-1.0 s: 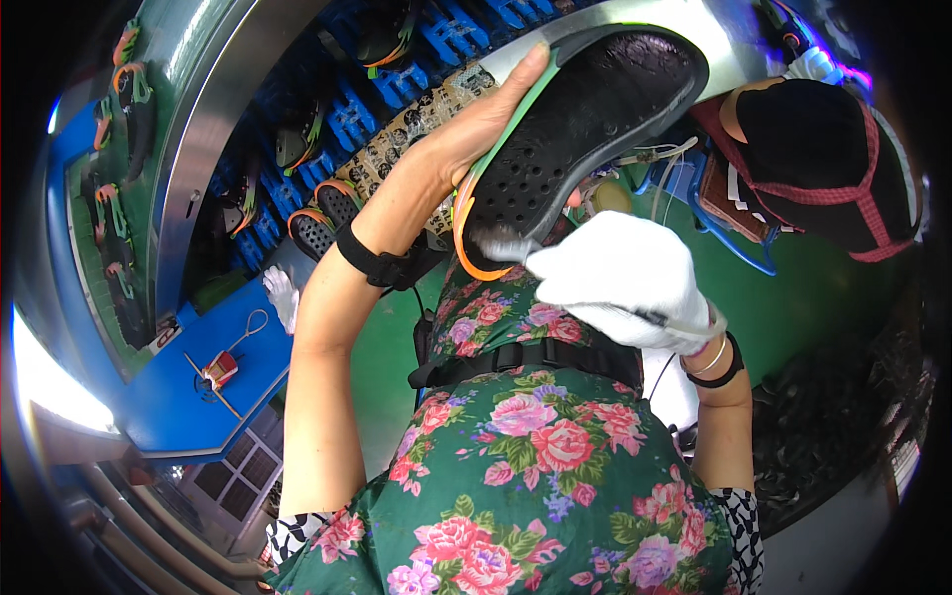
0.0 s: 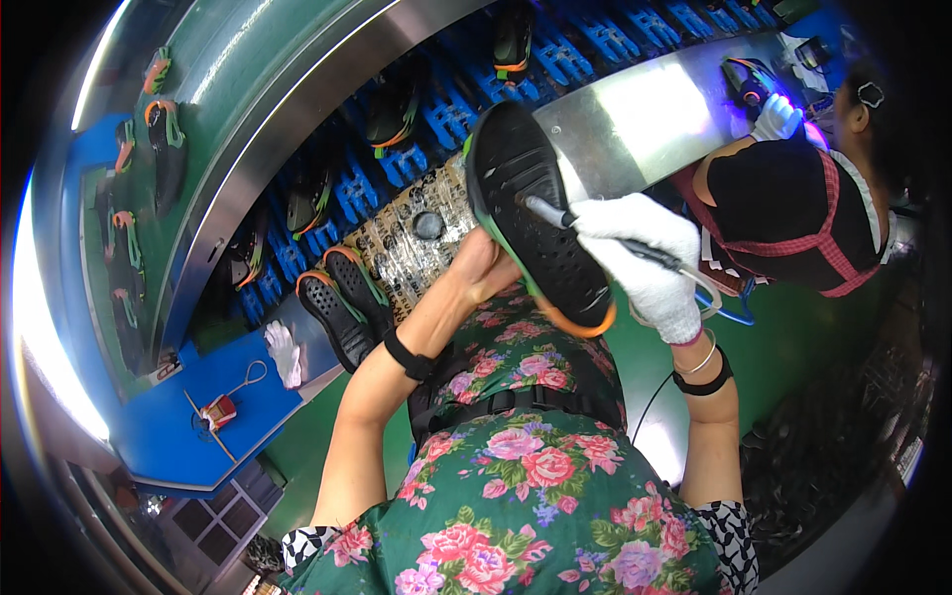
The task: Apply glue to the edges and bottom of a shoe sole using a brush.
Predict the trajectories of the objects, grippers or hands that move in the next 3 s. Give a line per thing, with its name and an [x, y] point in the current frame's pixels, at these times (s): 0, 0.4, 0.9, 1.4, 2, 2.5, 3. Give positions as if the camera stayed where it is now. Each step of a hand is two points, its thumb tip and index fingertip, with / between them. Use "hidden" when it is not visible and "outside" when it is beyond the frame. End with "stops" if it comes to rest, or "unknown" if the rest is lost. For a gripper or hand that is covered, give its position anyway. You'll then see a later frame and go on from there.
black shoe sole with orange and green trim: [535, 220] [500, 225] [487, 212] [480, 186] [439, 177] [419, 186] [437, 178]
glue brush with feed tube: [592, 231] [579, 269] [542, 215] [501, 252] [498, 290] [505, 301] [530, 319]
left hand: [515, 197]/[551, 197] [425, 210]/[498, 198] [434, 217]/[524, 202] [447, 221]/[527, 209] [389, 199]/[504, 154] [398, 194]/[464, 144] [376, 193]/[509, 164]
right hand: [594, 239]/[589, 219] [569, 274]/[565, 258] [549, 264]/[536, 230] [511, 288]/[491, 271] [505, 314]/[487, 296] [508, 330]/[497, 318] [526, 344]/[520, 324]

